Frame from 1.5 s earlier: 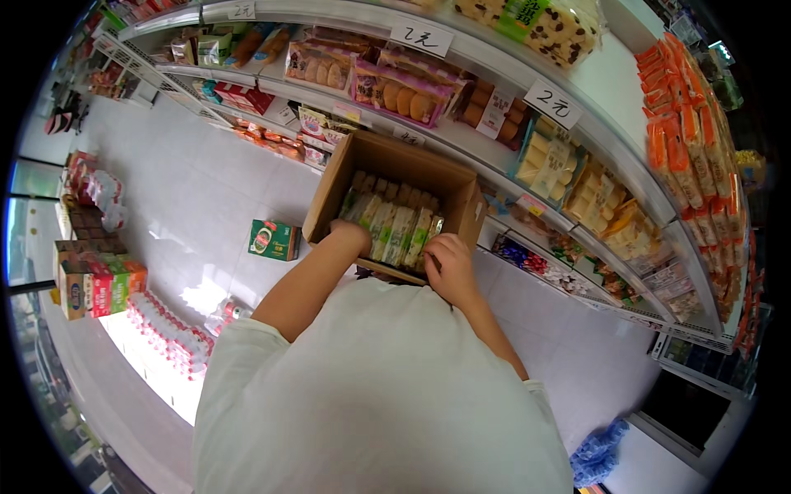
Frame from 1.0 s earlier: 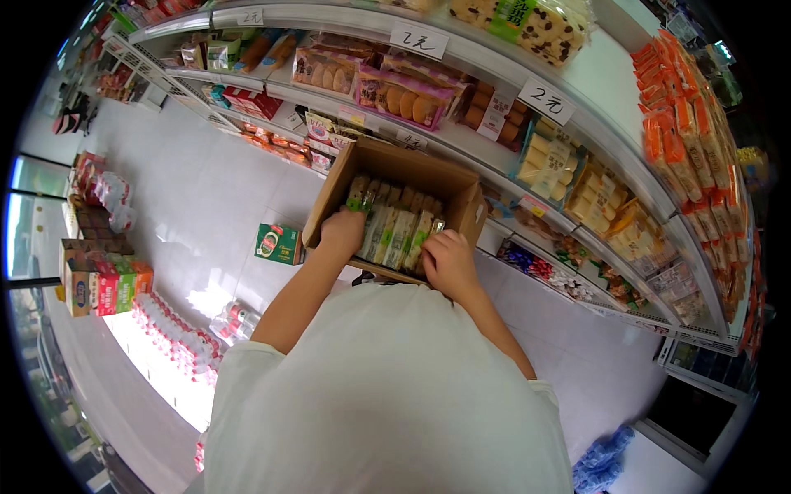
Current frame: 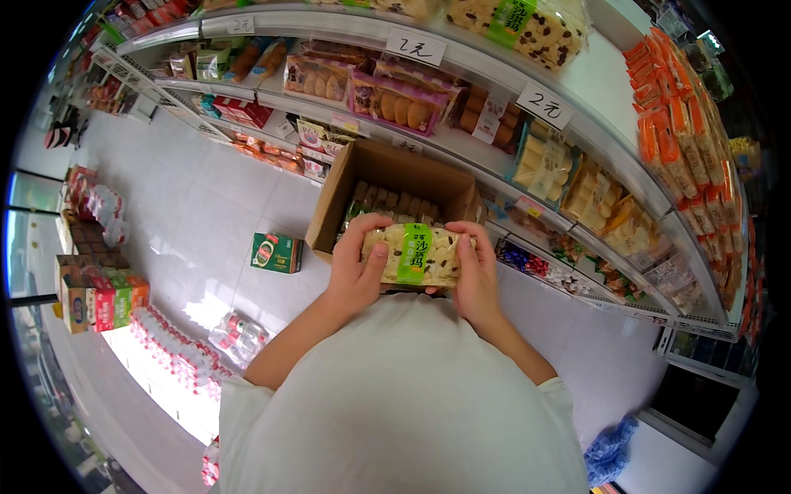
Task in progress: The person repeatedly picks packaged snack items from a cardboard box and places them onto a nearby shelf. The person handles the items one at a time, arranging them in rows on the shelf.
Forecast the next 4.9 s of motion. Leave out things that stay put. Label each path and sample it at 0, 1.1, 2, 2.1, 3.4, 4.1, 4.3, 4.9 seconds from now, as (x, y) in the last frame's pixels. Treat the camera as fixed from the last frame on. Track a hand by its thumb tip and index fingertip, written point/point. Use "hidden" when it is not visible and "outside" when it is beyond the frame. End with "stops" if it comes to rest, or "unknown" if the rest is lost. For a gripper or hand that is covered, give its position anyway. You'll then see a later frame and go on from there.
green-label sachima snack pack: (414, 254) (517, 22) (498, 22) (500, 17) (505, 32) stops
green-label sachima snack pack: hidden hidden hidden hidden (364, 223) (424, 243) (440, 247) (460, 239)
left hand: (381, 239)/(384, 218) (355, 174)/(345, 132) outside outside (358, 248)/(363, 233) (379, 207)/(388, 189) (403, 205)/(419, 201) (437, 214)/(441, 207)
right hand: (450, 245)/(448, 221) (517, 59)/outside (496, 37)/outside (504, 29)/outside (433, 262)/(432, 257) (464, 252)/(475, 210) (481, 239)/(485, 212) (489, 247)/(502, 228)

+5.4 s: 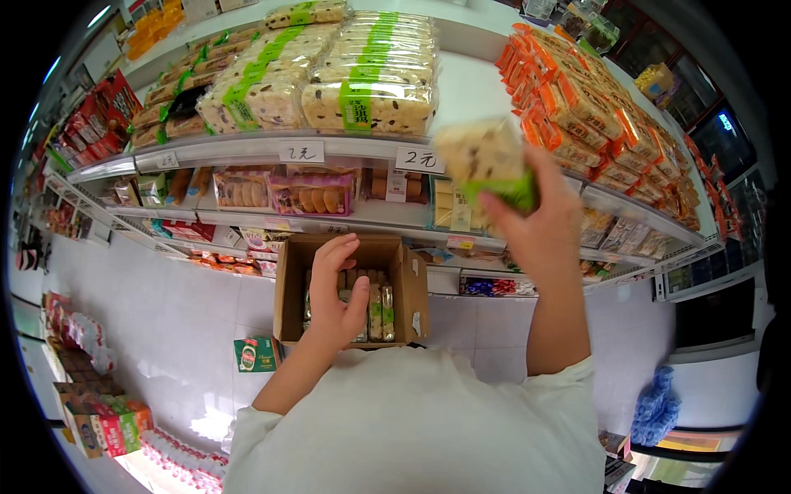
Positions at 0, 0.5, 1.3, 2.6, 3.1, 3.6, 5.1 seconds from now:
green-label sachima snack pack: (492, 177) (475, 54) (468, 42) hidden hidden hidden (461, 43)
green-label sachima snack pack: hidden hidden hidden (354, 310) (346, 307) (349, 322) (386, 304)
left hand: (365, 280)/(355, 241) (370, 211)/(369, 150) (366, 215)/(368, 153) (346, 337)/(362, 322) (338, 331)/(356, 319) (308, 351)/(352, 311) (371, 314)/(365, 294)
right hand: (485, 197)/(513, 150) (478, 56)/(478, 38) (472, 37)/(471, 18) (420, 323)/(419, 319) (417, 329)/(416, 325) (409, 308)/(408, 275) (400, 318)/(389, 282)

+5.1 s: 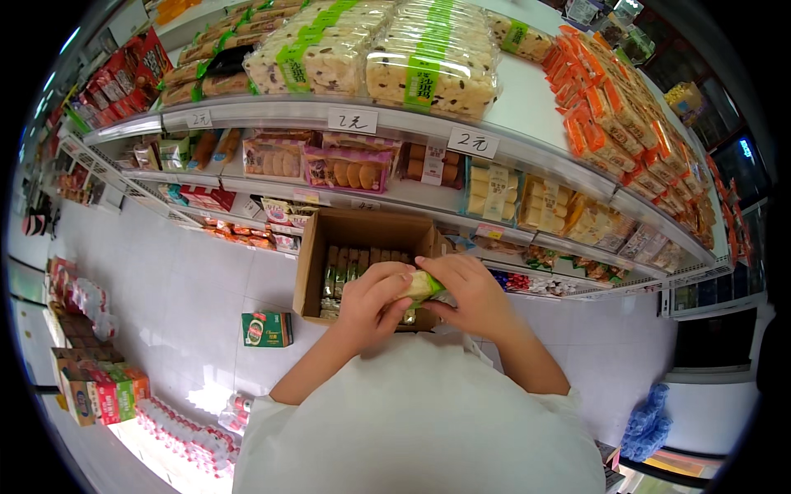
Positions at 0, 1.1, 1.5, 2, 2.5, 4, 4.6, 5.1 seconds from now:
green-label sachima snack pack: (418, 285) (514, 39) (512, 37) (519, 47) stops
green-label sachima snack pack: hidden hidden hidden hidden (389, 297) (383, 289) (418, 243) (384, 277)
left hand: (405, 293)/(404, 272) (386, 276)/(391, 255) (402, 290)/(409, 271) (400, 314)/(409, 295) (385, 305)/(389, 293) (339, 277)/(344, 267) (412, 315)/(404, 280) (346, 276)/(337, 241)
right hand: (432, 299)/(426, 262) (528, 37)/(523, 27) (523, 32)/(526, 25) (445, 278)/(445, 275) (441, 301)/(441, 296) (418, 275)/(415, 254) (423, 272)/(418, 243) (420, 284)/(425, 240)

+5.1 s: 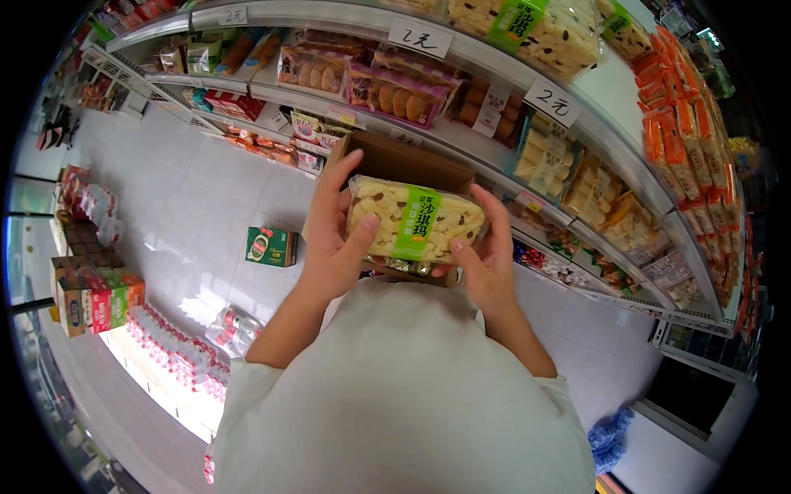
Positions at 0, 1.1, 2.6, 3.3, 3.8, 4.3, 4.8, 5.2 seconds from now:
green-label sachima snack pack: (417, 224) (456, 226) (621, 24) hidden hidden (626, 31) stops
green-label sachima snack pack: hidden hidden hidden (418, 241) (425, 238) (423, 238) (425, 243) (445, 231)
left hand: (374, 213)/(371, 171) (427, 239)/(431, 203) (443, 239)/(448, 227) (408, 264)/(417, 257) (394, 245)/(412, 194) (376, 204)/(394, 197) (375, 211)/(389, 203) (408, 228)/(416, 205)
right hand: (453, 241)/(470, 193) (468, 240)/(470, 189) (625, 20)/outside (467, 266)/(466, 262) (464, 253)/(493, 207) (471, 227)/(467, 204) (460, 269)/(468, 240) (468, 245)/(489, 211)

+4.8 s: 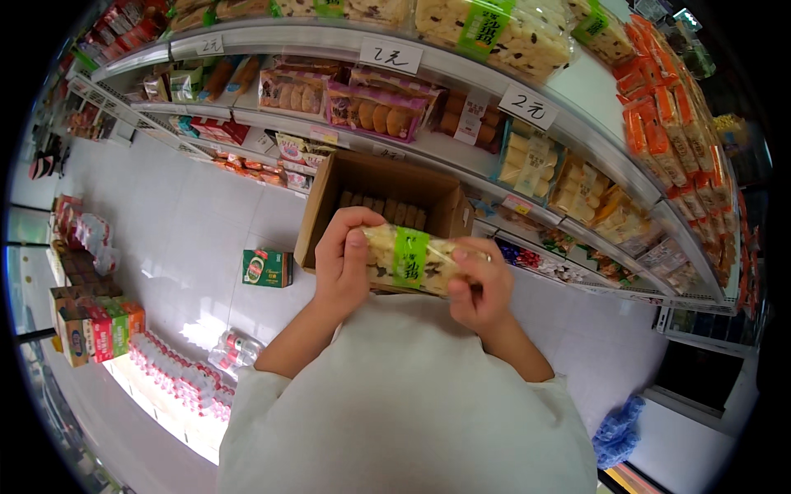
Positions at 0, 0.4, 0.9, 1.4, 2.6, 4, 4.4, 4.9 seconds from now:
green-label sachima snack pack: (412, 258) (430, 245) (635, 101) (582, 25) (600, 30) stops
green-label sachima snack pack: hidden hidden hidden hidden (371, 231) (402, 257) (383, 219) (412, 256)
left hand: (360, 231)/(375, 221) (393, 245)/(400, 222) (383, 225)/(392, 199) (407, 246)/(420, 232) (381, 232)/(378, 227) (392, 240)/(388, 183) (342, 212)/(321, 186) (368, 226)/(373, 199)
right hand: (448, 281)/(455, 251) (455, 257)/(472, 222) (626, 107)/(658, 82) (599, 30)/(590, 3) (472, 210)/(469, 200) (426, 253)/(444, 182) (424, 264)/(419, 224) (460, 242)/(456, 215)

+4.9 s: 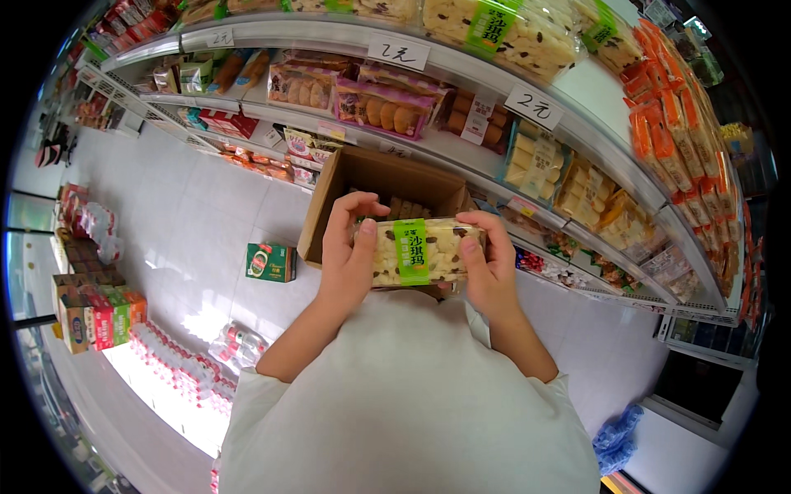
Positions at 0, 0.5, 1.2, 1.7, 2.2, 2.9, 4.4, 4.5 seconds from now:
green-label sachima snack pack: (414, 252) (434, 250) (467, 253) (618, 50) (596, 31) hidden (609, 52) (609, 52)
green-label sachima snack pack: hidden hidden hidden hidden hidden (374, 230) (404, 219) (406, 223)
left hand: (371, 221)/(378, 195) (386, 209)/(401, 210) (414, 251)/(417, 209) (403, 231)/(416, 222) (398, 231)/(405, 224) (382, 245)/(382, 240) (367, 275)/(357, 242) (342, 258)/(344, 230)
right hand: (462, 240)/(459, 213) (480, 249)/(484, 225) (465, 273)/(473, 235) (616, 66)/(632, 47) (605, 48)/(612, 24) (453, 263)/(451, 259) (429, 279)/(442, 212) (436, 278)/(446, 213)

